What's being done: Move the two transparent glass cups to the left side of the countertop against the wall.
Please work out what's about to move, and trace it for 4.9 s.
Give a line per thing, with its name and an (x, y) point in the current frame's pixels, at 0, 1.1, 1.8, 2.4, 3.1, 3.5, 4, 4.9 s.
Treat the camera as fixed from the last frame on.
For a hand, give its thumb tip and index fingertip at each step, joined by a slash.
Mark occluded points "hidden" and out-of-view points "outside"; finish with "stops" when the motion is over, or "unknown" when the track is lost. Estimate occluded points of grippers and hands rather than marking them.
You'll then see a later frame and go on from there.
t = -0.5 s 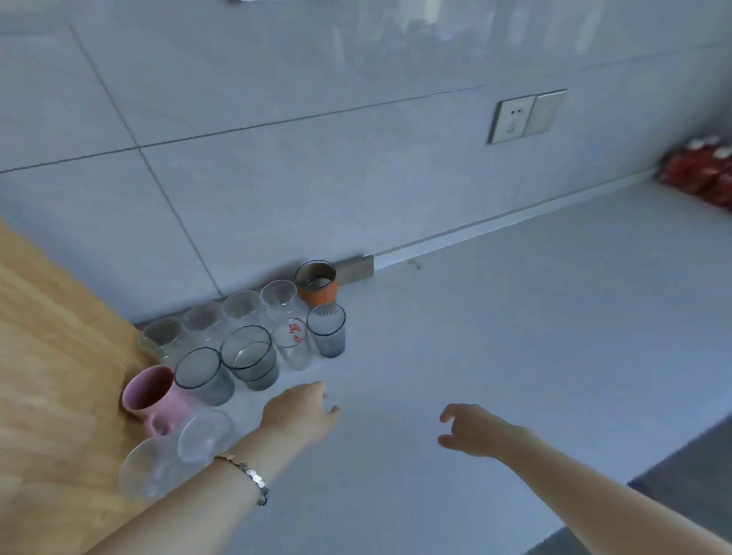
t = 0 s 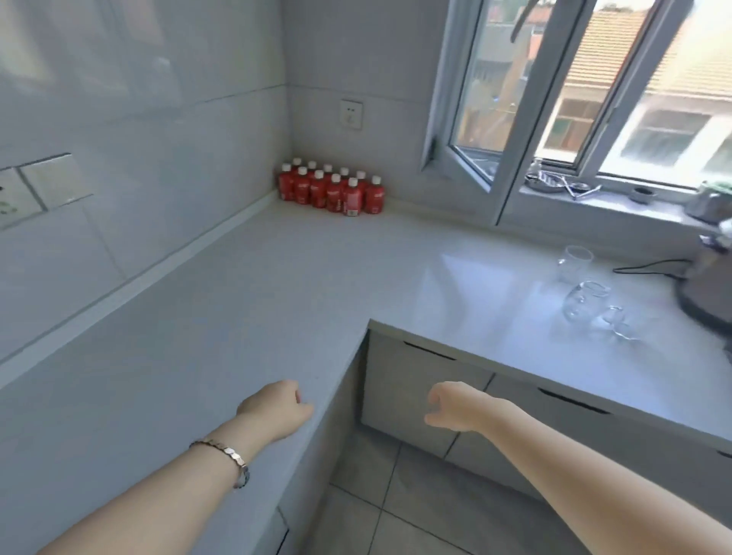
round clear glass cup: (586, 302) (586, 302) (598, 297) (542, 293) outside outside outside outside
clear glass mug with handle: (623, 323) (623, 323) (647, 328) (598, 303) (315, 414) (42, 521) outside outside
left hand: (305, 405)/(301, 409) (569, 282)/(566, 285) (613, 306)/(602, 285) (561, 300)/(535, 278) (270, 535)/(193, 539) outside outside outside
right hand: (431, 412)/(435, 402) (625, 303)/(659, 299) (642, 323)/(652, 305) (598, 309)/(590, 282) (313, 447)/(277, 385) outside/(16, 496) outside outside

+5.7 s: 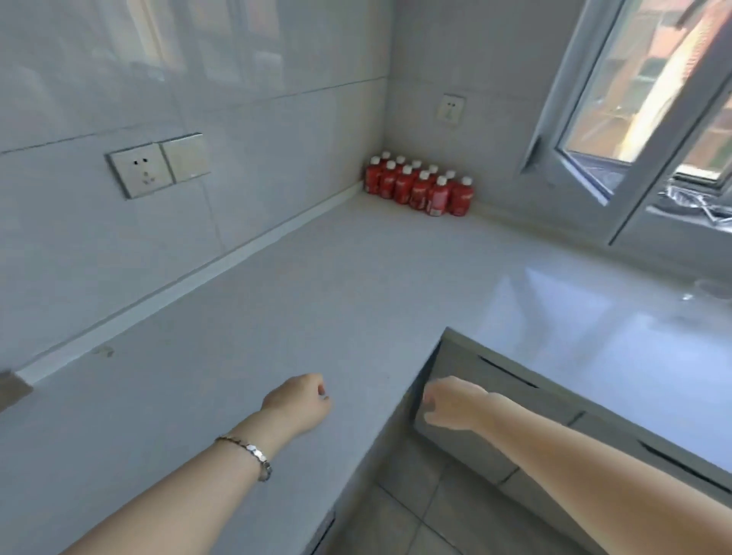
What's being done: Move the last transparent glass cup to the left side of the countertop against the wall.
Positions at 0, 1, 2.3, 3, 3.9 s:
small clear glass mug with handle: (709, 300) (709, 300) (677, 300) (448, 459) outside
left hand: (325, 395)/(324, 395) (625, 286)/(622, 290) (615, 316)/(603, 321) outside outside
right hand: (426, 409)/(426, 397) outside (687, 310)/(665, 277) (474, 502)/(412, 431) outside

